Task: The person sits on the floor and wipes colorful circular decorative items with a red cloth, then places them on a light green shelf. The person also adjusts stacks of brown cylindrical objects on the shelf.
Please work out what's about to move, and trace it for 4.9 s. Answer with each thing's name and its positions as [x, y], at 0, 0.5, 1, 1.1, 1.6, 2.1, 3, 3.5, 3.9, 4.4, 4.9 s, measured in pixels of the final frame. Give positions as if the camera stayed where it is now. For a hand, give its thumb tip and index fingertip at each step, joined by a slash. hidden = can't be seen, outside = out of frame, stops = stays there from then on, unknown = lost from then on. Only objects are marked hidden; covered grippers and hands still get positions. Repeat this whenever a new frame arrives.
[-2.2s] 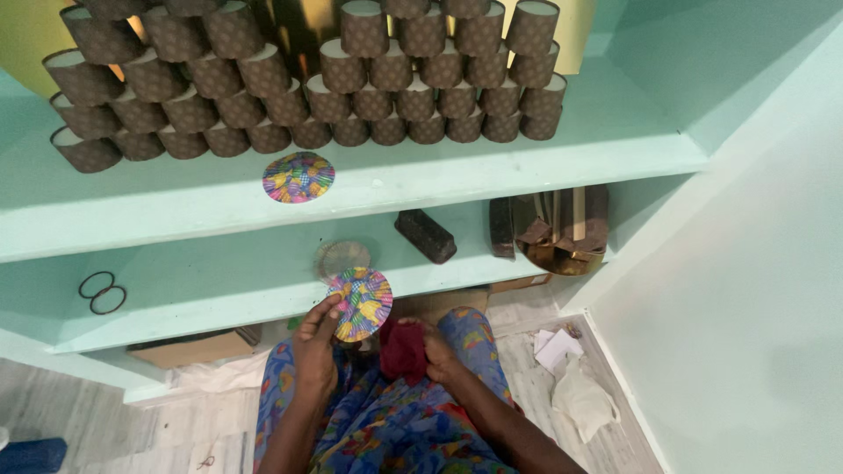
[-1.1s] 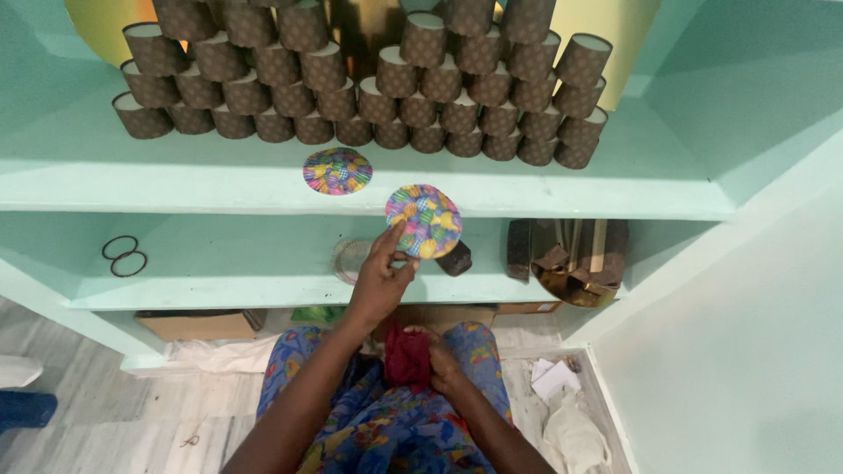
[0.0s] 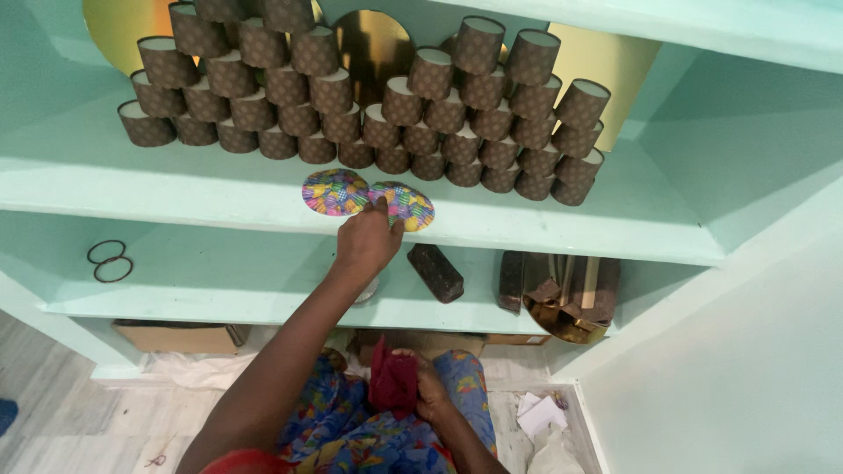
red cloth: [393, 378] [392, 379] [414, 382] [405, 379] [245, 218] [262, 212] [266, 214] stops
brown patterned paper cup: [581, 103] [581, 103] [581, 103] [581, 103] [581, 103] [581, 103] [596, 103] [393, 123] [362, 93] [362, 92] [346, 91]
left hand: [399, 223]/[379, 201] [399, 231]/[393, 212] [408, 408]/[415, 355] [400, 393]/[409, 352] [256, 219]/[244, 211] [251, 199]/[244, 206] [257, 196]/[248, 199] stops
right hand: [404, 354]/[395, 353] [400, 360]/[395, 354] [421, 364]/[405, 354] [412, 375]/[403, 353] [522, 302]/[521, 292] [593, 146]/[622, 116] [586, 104]/[638, 73] [399, 148]/[396, 86] [366, 106]/[350, 59] [370, 105]/[352, 63] [359, 112]/[348, 61]

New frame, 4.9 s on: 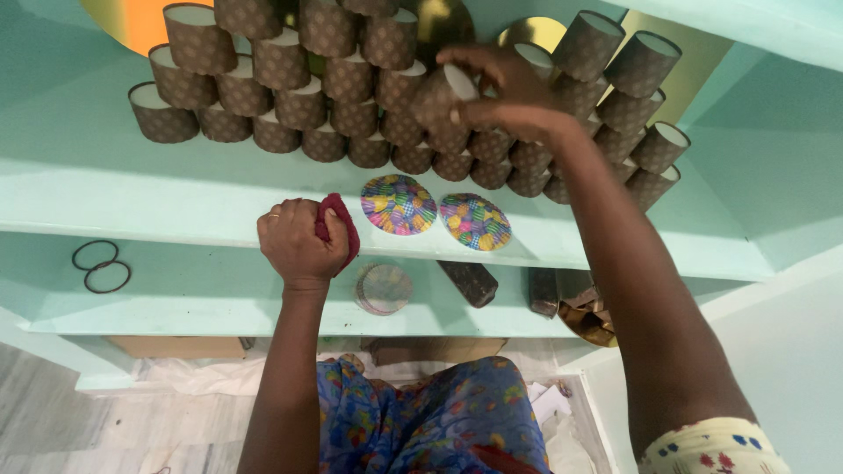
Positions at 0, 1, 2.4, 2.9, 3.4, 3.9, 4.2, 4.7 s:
brown patterned paper cup: [443, 99] [353, 184] stops
left hand: [329, 211]/[320, 214] [328, 213]/[320, 197] stops
right hand: [457, 124]/[445, 61] [381, 175]/[385, 153] [468, 186]/[444, 162] [395, 179]/[401, 152] [404, 161]/[406, 138] [425, 189]/[419, 167] [413, 186]/[394, 158] [405, 188]/[409, 176]

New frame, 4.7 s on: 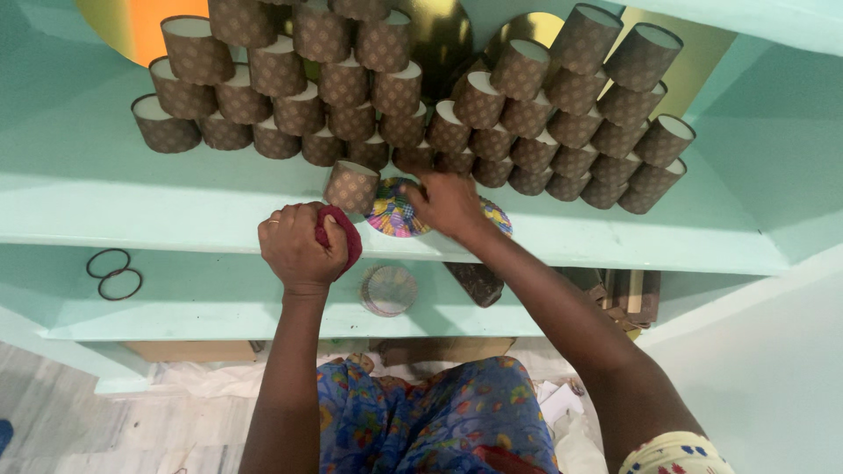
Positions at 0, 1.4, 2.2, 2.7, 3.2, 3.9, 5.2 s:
red cloth: [341, 237] [340, 252] [340, 253] [344, 250] [344, 248] [345, 246] [331, 255]
brown patterned paper cup: [352, 187] [309, 188] [414, 155] [443, 97] stops
right hand: [406, 191]/[410, 178] [320, 194]/[310, 152] [416, 180]/[417, 112] [452, 111]/[446, 56] [445, 102]/[443, 55] [431, 98]/[435, 60] [537, 264]/[541, 249]

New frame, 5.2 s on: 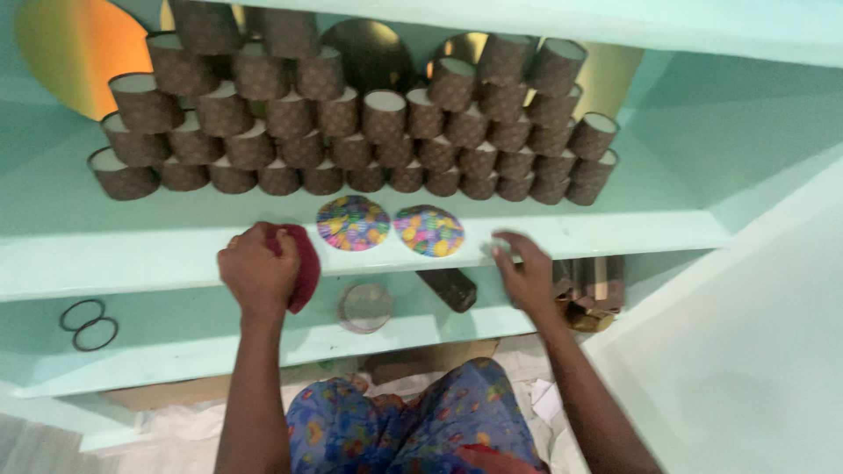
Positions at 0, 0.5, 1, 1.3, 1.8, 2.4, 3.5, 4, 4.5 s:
red cloth: [299, 263] [434, 367] [357, 314] [308, 266] [318, 266] [320, 265] [324, 267] [323, 267] [306, 267]
left hand: [281, 231]/[274, 231] [423, 340]/[420, 335] [326, 284]/[324, 282] [283, 215]/[277, 219] [291, 214]/[289, 219] [293, 212]/[292, 218] [293, 213]/[294, 219] [293, 214]/[291, 220] [279, 215]/[275, 213]
right hand: [495, 250]/[498, 235] [454, 365]/[427, 366] [491, 377]/[478, 371] [464, 295]/[458, 276] [413, 81]/[390, 59] [414, 80]/[417, 80] [392, 112]/[378, 71] [380, 102]/[380, 45] [539, 197]/[550, 178]

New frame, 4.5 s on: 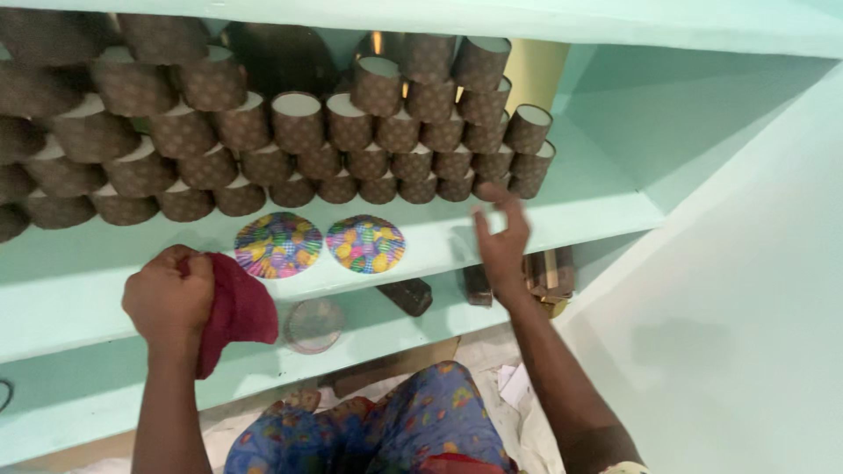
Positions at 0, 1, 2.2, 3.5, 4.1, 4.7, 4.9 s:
brown patterned paper cup: [527, 128] [537, 129] [315, 84] [308, 90] stops
brown patterned paper cup: [532, 161] [532, 161] [532, 161] [532, 161] [532, 161] [533, 163] [554, 156]
left hand: [197, 255]/[193, 253] [199, 257]/[199, 259] [209, 258]/[209, 262] [205, 258]/[207, 264] [195, 258]/[191, 255] stops
right hand: [477, 209]/[486, 189] [541, 128]/[577, 86] [314, 91]/[316, 24] [326, 122]/[336, 80] [509, 215]/[528, 190] [527, 164]/[549, 127] [555, 160]/[580, 124]

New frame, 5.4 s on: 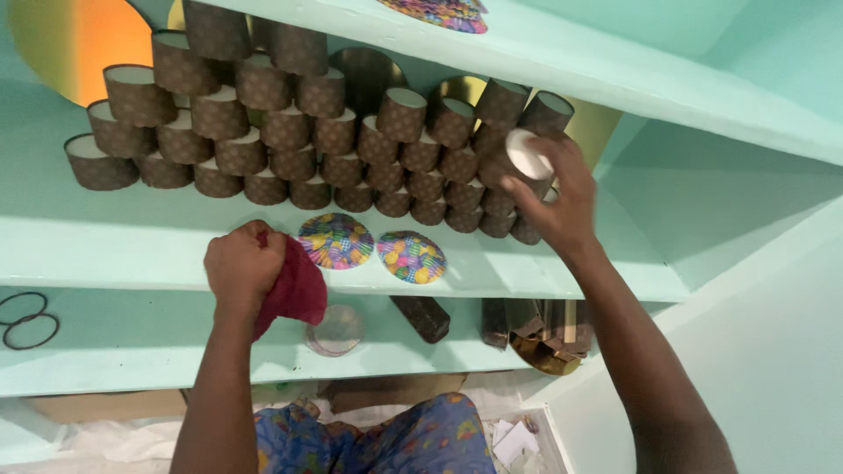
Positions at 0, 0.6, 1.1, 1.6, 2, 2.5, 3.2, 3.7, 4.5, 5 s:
brown patterned paper cup: [518, 157] [441, 87] stops
brown patterned paper cup: [565, 233] [565, 233] [565, 233] [565, 233] [565, 233] [561, 229] [570, 237] [390, 115] [320, 217] [413, 242]
right hand: [506, 183]/[529, 146] [434, 83]/[451, 63] [427, 80]/[448, 57] [443, 168]/[459, 160] [526, 251]/[532, 240] [549, 237]/[570, 202] [561, 250]/[581, 208] [384, 145]/[387, 87] [327, 245]/[304, 183] [407, 264]/[413, 210]

